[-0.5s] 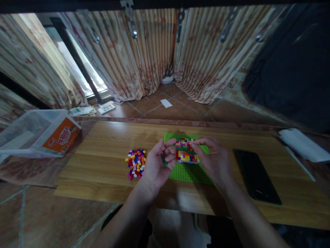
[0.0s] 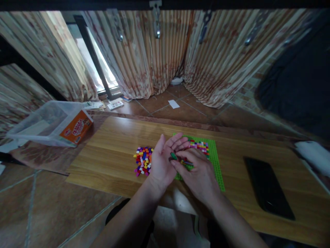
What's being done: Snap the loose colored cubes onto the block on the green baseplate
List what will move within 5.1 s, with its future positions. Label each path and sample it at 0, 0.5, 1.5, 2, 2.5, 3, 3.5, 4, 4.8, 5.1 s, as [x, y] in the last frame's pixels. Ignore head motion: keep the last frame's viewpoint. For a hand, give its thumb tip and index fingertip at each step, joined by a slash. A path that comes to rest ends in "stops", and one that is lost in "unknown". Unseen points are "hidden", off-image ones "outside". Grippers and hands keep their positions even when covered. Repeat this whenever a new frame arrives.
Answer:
small green cube: [174, 158] [196, 146] [197, 152] [196, 151] [195, 151] hidden hidden hidden hidden hidden
small green cube: [172, 155] hidden hidden hidden hidden [171, 155] [184, 153] [195, 150] [194, 150] [191, 149]
left hand: [163, 134]/[182, 136] [174, 141]/[180, 144] [195, 158]/[199, 159] [196, 159]/[203, 159] [197, 159]/[203, 161] [166, 135]/[181, 138] [170, 135]/[188, 140] [180, 147]/[180, 146] [189, 152]/[187, 151] [189, 153]/[188, 150]
right hand: [174, 160]/[174, 158] [199, 150]/[196, 148] [202, 152]/[200, 151] [200, 149]/[200, 147] [199, 150]/[199, 147] [202, 149]/[197, 147] [176, 158]/[172, 158] [199, 153]/[196, 152] [199, 150]/[198, 149] [195, 148]/[196, 144]

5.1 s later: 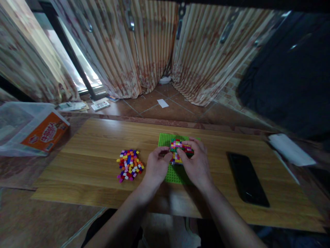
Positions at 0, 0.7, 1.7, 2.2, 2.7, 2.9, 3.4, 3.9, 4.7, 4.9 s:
small orange cube: hidden hidden hidden hidden hidden hidden hidden hidden [142, 166] [147, 161]
left hand: [174, 154]/[173, 151] [174, 155]/[172, 151] [174, 152]/[171, 147] [174, 153]/[171, 147] [174, 153]/[171, 147] [174, 154]/[171, 147] [175, 154]/[172, 147] [156, 144]/[157, 140] [127, 141]/[128, 139] [132, 143]/[133, 141]
right hand: [180, 149]/[181, 145] [183, 148]/[184, 143] [184, 153]/[189, 138] [184, 154]/[189, 138] [183, 152]/[188, 138] [181, 151]/[187, 138] [180, 151]/[187, 139] unknown

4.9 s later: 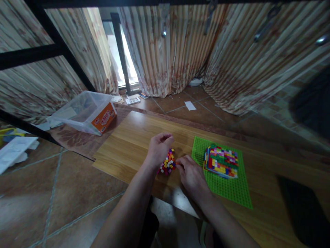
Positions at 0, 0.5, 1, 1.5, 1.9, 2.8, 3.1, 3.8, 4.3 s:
small orange cube: [184, 159] [211, 148] [213, 147] [238, 144] [219, 158] [216, 160] hidden hidden hidden
small yellow cube: hidden [208, 150] hidden hidden hidden [211, 157] [212, 156] [215, 156] [215, 157]
left hand: [176, 139]/[175, 137] [207, 151]/[208, 150] [211, 151]/[216, 150] [207, 149]/[207, 150] [210, 155]/[209, 156] [214, 160]/[213, 159] [214, 158]/[214, 158] [216, 159]/[219, 158] [210, 158]/[216, 158]
right hand: [179, 164]/[175, 166] [212, 150]/[207, 145] [217, 149]/[212, 145] [239, 148]/[232, 146] [221, 159]/[218, 160] [218, 159]/[217, 161] [227, 155]/[223, 154] [218, 157]/[214, 155] [219, 157]/[215, 158]

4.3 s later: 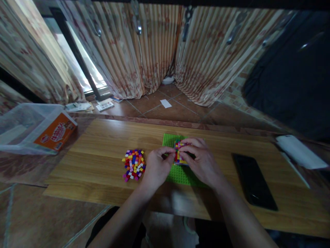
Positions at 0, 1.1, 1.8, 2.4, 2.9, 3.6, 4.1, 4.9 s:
left hand: [174, 154]/[179, 154] [175, 156]/[181, 154] [175, 155]/[172, 147] [178, 152]/[176, 147] [180, 153]/[177, 146] [136, 133]/[137, 136] [133, 136]/[135, 139] [167, 152]/[165, 161]
right hand: [181, 152]/[178, 154] [178, 148]/[180, 143] [191, 141]/[188, 137] [188, 144]/[188, 139] [186, 145]/[187, 140] [148, 176]/[144, 171] [144, 170]/[140, 168] [168, 155]/[165, 149]

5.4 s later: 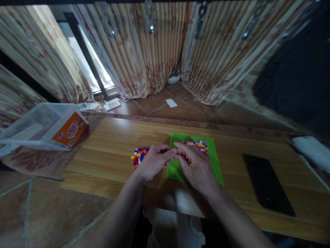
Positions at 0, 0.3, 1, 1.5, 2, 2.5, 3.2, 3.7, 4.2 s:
small red cube: [178, 154] [180, 151] [186, 148] [182, 152] [185, 153] hidden hidden hidden hidden
left hand: [180, 150]/[175, 159] [179, 148]/[175, 155] [180, 155]/[182, 155] [181, 159]/[187, 157] [181, 161]/[188, 155] [182, 163]/[190, 156] [178, 155]/[178, 154] [181, 148]/[181, 148] [181, 147]/[181, 147]
right hand: [178, 154]/[172, 144] [181, 152]/[175, 143] [189, 149]/[183, 147] [184, 151]/[181, 152] [192, 146]/[191, 144] [185, 147]/[189, 140] [191, 146]/[190, 140] [183, 153]/[179, 147] [180, 154]/[177, 150]

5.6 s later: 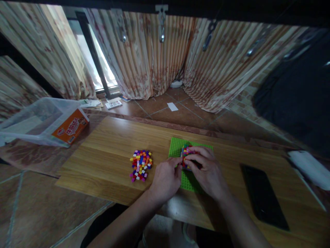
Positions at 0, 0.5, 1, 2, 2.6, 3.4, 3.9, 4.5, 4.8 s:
small yellow cube: hidden [183, 159] [182, 160] [189, 156] [184, 161] [184, 163] [185, 160] hidden hidden
left hand: [182, 166]/[188, 163] [182, 158]/[186, 165] [184, 159]/[180, 164] [182, 158]/[182, 161] [182, 165]/[187, 161] [182, 169]/[186, 161] [182, 168]/[185, 160] [182, 171]/[186, 161] [169, 161]/[175, 155]
right hand: [186, 160]/[183, 161] [185, 160]/[183, 159] [184, 162]/[180, 159] [191, 158]/[188, 156] [186, 159]/[184, 159] [186, 158]/[185, 161] [188, 155]/[187, 154] [184, 156]/[188, 158] [188, 155]/[187, 154]

